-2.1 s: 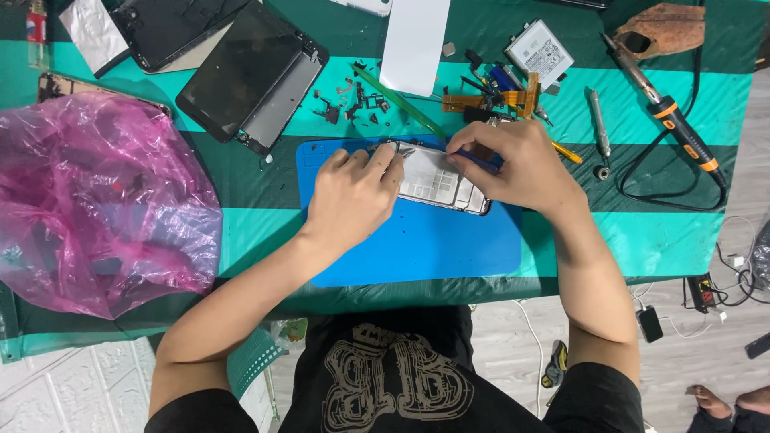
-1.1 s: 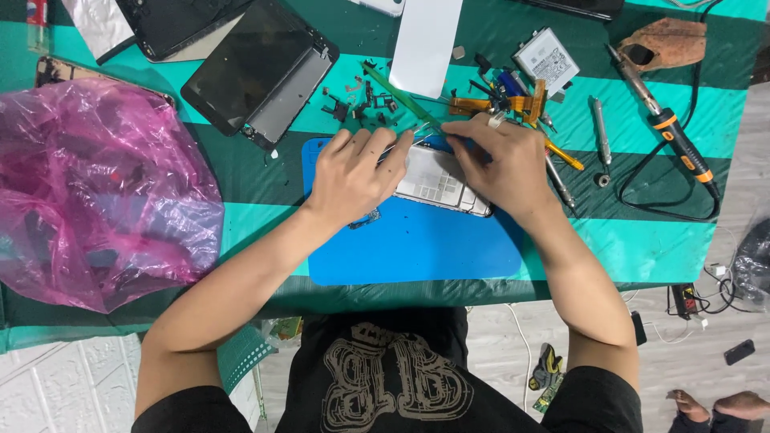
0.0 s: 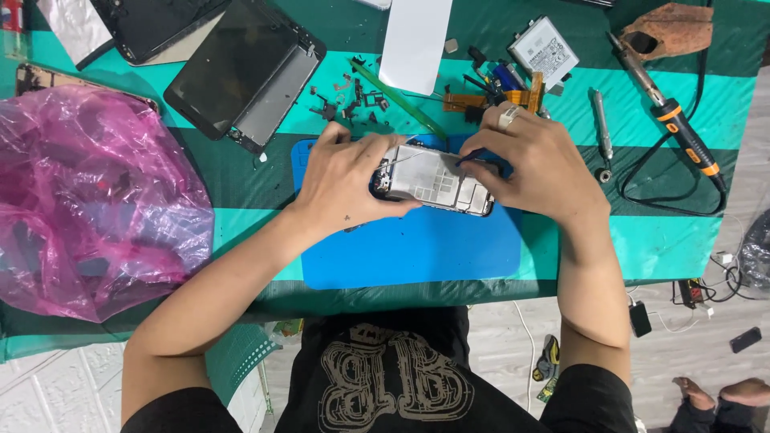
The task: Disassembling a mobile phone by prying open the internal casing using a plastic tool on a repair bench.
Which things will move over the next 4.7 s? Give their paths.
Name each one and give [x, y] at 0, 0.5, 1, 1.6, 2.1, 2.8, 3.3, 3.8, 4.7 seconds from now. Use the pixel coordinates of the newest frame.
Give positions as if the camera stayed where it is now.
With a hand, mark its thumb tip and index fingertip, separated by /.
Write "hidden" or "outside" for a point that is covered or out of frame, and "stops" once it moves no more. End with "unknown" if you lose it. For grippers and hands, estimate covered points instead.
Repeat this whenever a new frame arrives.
blue plastic pry tool: [481, 159] [453, 175] [448, 173] [446, 171] [449, 168] [457, 185] [457, 184] [458, 182] [456, 178]
metal tweezers: [392, 150] [391, 146] [391, 144] [391, 142] [391, 142] [389, 145] [382, 164] [371, 164] [381, 149]
left hand: [417, 196]/[402, 139] [418, 194]/[392, 139] [420, 194]/[392, 139] [421, 194]/[392, 139] [421, 192]/[392, 139] [419, 193]/[393, 137] [396, 169]/[389, 160] [368, 151]/[381, 154] [396, 157]/[391, 141]
right hand: [464, 163]/[468, 155] [445, 172]/[450, 169] [442, 171]/[447, 169] [442, 174]/[447, 168] [444, 179]/[451, 161] [436, 199]/[454, 185] [436, 194]/[461, 181] [434, 191]/[462, 179] [432, 188]/[459, 174]

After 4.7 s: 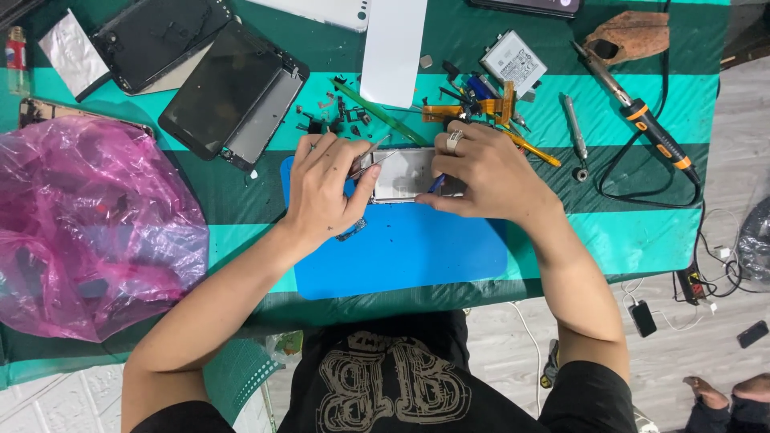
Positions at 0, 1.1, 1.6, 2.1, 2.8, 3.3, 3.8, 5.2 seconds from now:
blue plastic pry tool: [438, 184] [437, 183] [438, 179] [441, 172] [441, 171] [440, 172] [439, 172] [597, 20]
left hand: [378, 167]/[372, 152] [380, 169]/[380, 149] [378, 169]/[381, 149] [381, 171]/[384, 154] [380, 172]/[387, 158] [380, 172]/[388, 158] [378, 171]/[388, 157] [383, 169]/[383, 150]
right hand: [416, 195]/[442, 180] [418, 195]/[439, 180] [418, 192]/[441, 174] [415, 180]/[444, 169] [416, 179]/[444, 167] [415, 180]/[443, 168] [415, 182]/[443, 169] [579, 23]/outside

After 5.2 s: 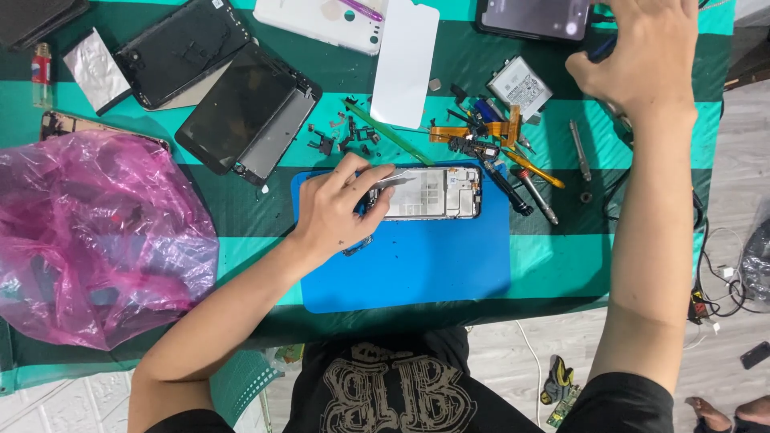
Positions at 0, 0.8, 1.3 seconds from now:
blue plastic pry tool: [602, 49] [606, 53] [586, 72]
right hand: [584, 50]/outside [589, 58]/outside [562, 79]/[571, 18]

